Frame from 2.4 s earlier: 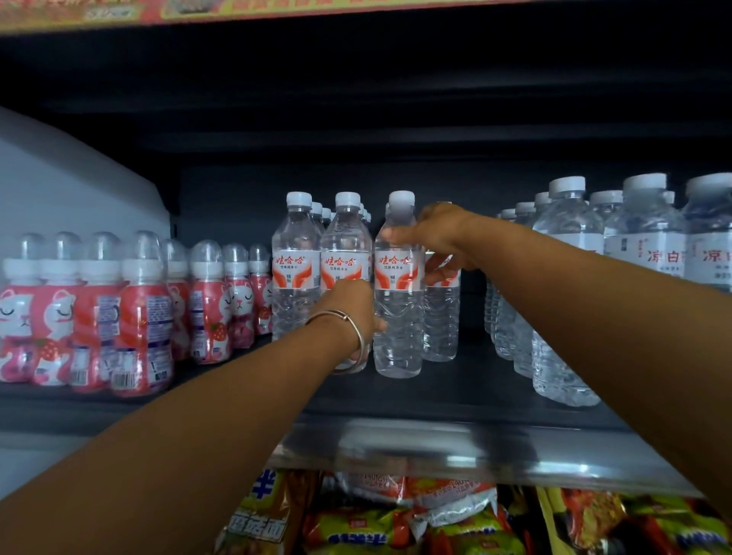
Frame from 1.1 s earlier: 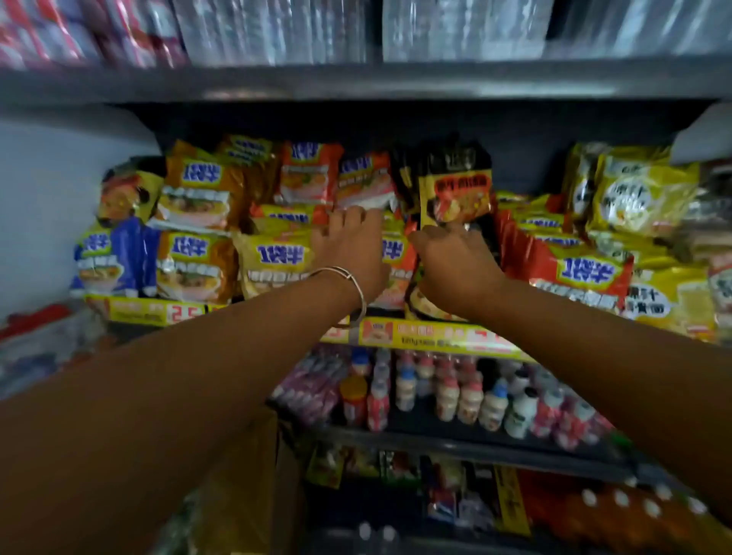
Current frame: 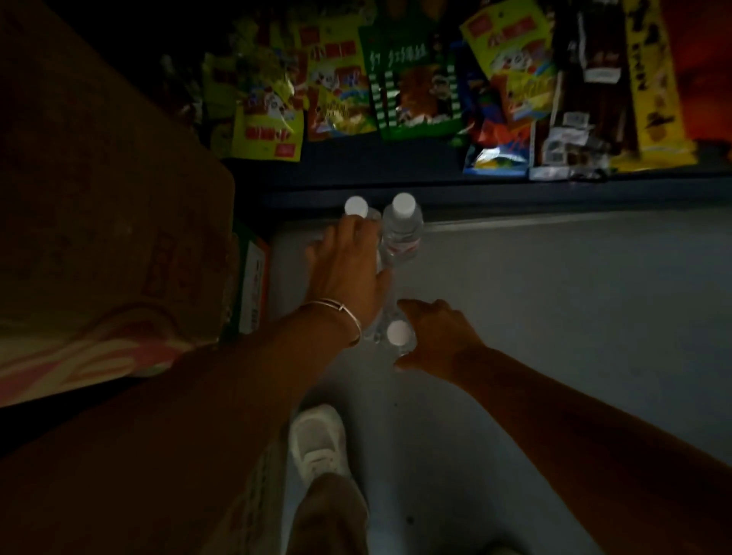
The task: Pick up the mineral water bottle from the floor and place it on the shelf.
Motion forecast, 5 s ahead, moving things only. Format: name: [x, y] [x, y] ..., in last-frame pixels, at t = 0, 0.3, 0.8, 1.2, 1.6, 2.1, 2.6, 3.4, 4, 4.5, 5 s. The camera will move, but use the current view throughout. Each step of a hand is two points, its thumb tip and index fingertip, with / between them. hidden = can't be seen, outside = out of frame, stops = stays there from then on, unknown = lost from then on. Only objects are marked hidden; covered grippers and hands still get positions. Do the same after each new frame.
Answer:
clear water bottle with red and white label: [398, 335] [395, 335] [480, 146] hidden hidden hidden hidden hidden hidden hidden hidden
left hand: [388, 262]/[378, 215] [386, 261]/[378, 228] [383, 73]/outside unknown
right hand: [393, 361]/[398, 298] [387, 361]/[396, 311] [471, 229]/[460, 143] unknown

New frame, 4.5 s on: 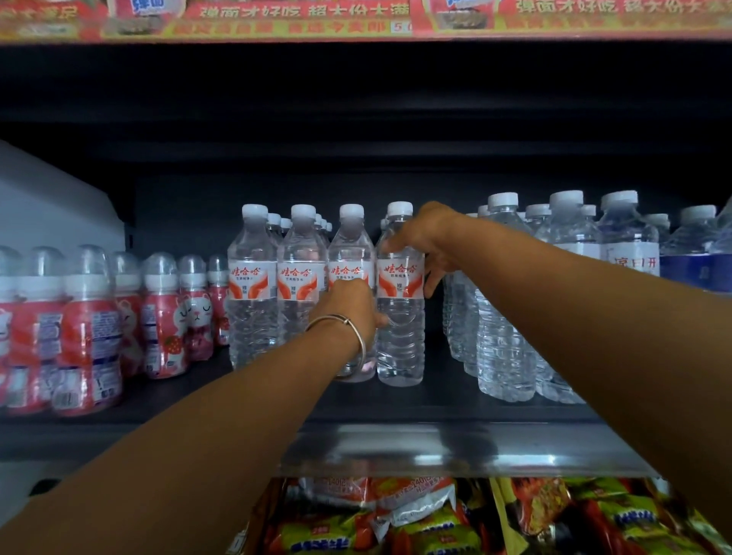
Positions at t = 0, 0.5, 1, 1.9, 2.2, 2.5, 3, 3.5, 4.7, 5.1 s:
clear water bottle with red and white label: hidden hidden hidden hidden hidden outside outside outside [217, 273] [222, 297]
left hand: [383, 318]/[370, 325] [384, 323]/[374, 322] [478, 430]/[440, 372] outside outside outside outside outside [183, 379]/[187, 365] [215, 369]/[201, 362]
right hand: [381, 256]/[399, 253] [382, 247]/[401, 258] [503, 394]/[467, 354] outside outside unknown

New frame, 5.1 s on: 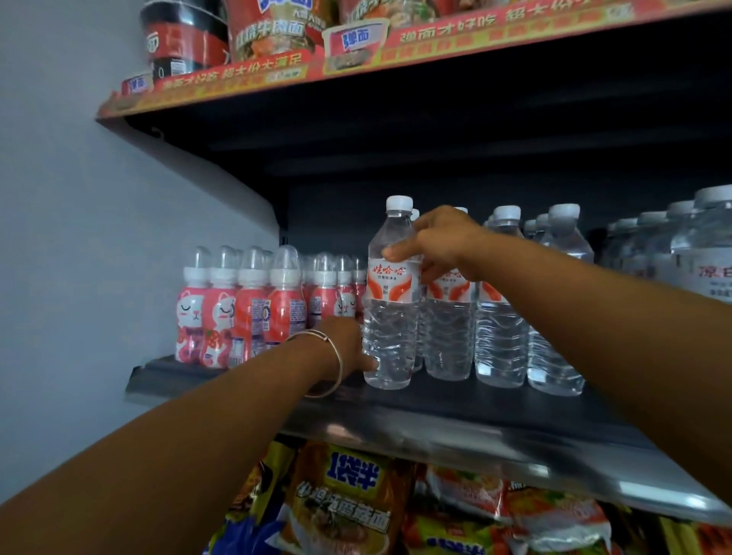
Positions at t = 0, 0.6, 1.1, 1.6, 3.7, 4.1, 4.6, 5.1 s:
clear water bottle with red and white label: outside outside outside outside hidden outside [509, 270] [454, 295]
left hand: [380, 357]/[363, 350] [382, 357]/[367, 359] outside outside outside outside [445, 384]/[440, 372] [438, 356]/[413, 358]
right hand: [382, 257]/[401, 252] [443, 290]/[452, 282] outside outside outside outside [488, 195]/[492, 206] [447, 255]/[455, 239]

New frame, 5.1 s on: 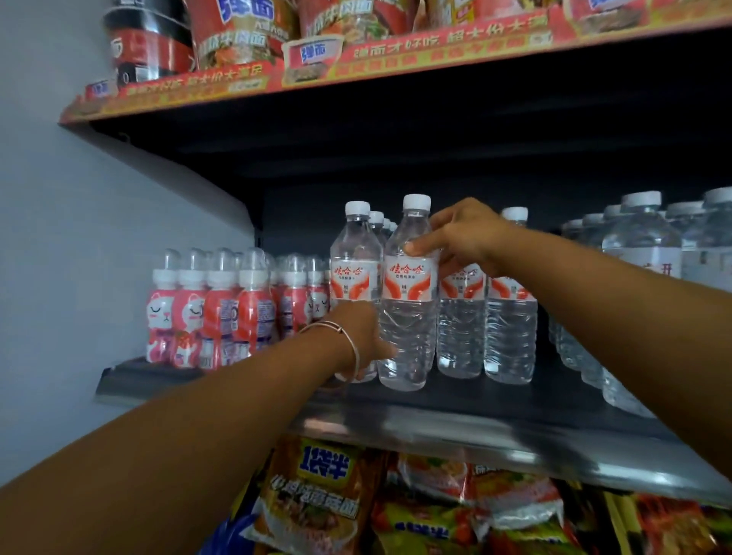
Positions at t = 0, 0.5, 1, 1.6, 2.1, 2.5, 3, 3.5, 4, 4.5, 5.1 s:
clear water bottle with red and white label: outside outside outside outside outside outside outside outside outside [609, 310] [461, 297]
left hand: [398, 350]/[375, 352] [396, 348]/[376, 352] [506, 472]/[485, 438] outside outside outside outside outside outside [528, 422]/[522, 395] [443, 363]/[432, 371]
right hand: [403, 256]/[413, 241] [395, 258]/[422, 266] [592, 464]/[552, 413] outside outside outside outside outside outside [594, 214]/[576, 223] [450, 252]/[454, 248]

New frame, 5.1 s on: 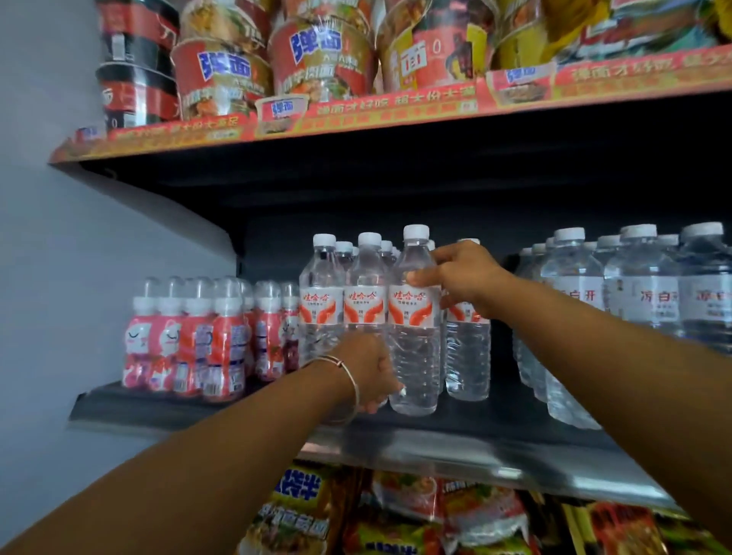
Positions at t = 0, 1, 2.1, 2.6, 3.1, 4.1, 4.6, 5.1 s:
clear water bottle with red and white label: outside outside outside outside outside outside [569, 372] [476, 315]
left hand: [400, 381]/[389, 389] [445, 436]/[447, 415] outside outside outside outside [524, 484]/[516, 457] [458, 394]/[443, 393]
right hand: [407, 279]/[411, 275] [478, 412]/[465, 362] outside outside outside outside [555, 323]/[557, 312] [472, 288]/[476, 282]

